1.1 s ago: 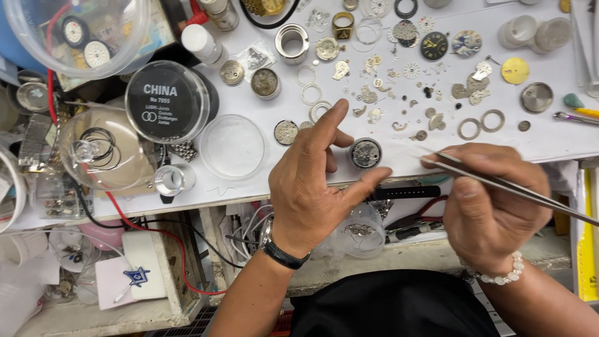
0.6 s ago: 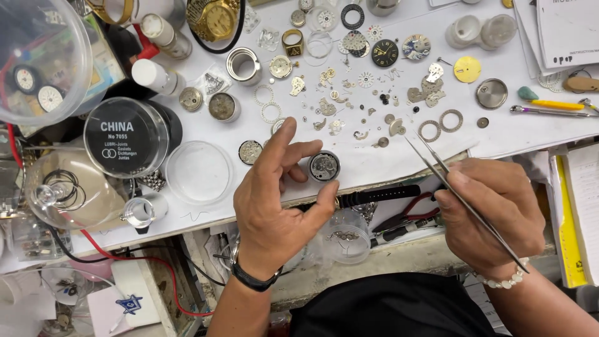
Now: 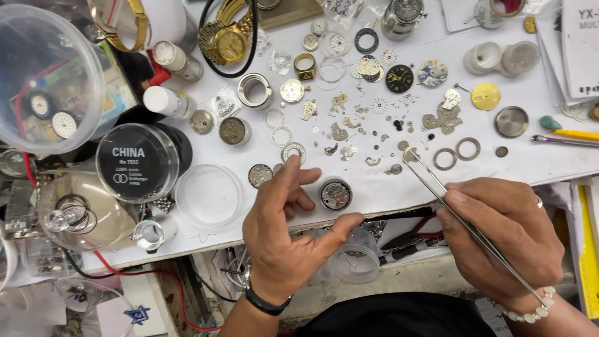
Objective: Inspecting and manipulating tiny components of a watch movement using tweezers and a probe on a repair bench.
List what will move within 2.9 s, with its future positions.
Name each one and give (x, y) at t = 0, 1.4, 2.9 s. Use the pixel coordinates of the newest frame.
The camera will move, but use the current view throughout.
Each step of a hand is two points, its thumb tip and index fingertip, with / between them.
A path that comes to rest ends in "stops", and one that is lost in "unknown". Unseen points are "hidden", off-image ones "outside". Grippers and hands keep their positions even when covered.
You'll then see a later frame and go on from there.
metal tweezers: (475, 232) (448, 230) (478, 201)
left hand: (359, 216)/(291, 164) outside (349, 217)/(297, 191)
right hand: (445, 204)/(454, 200) (419, 211)/(429, 201) (468, 177)/(461, 178)

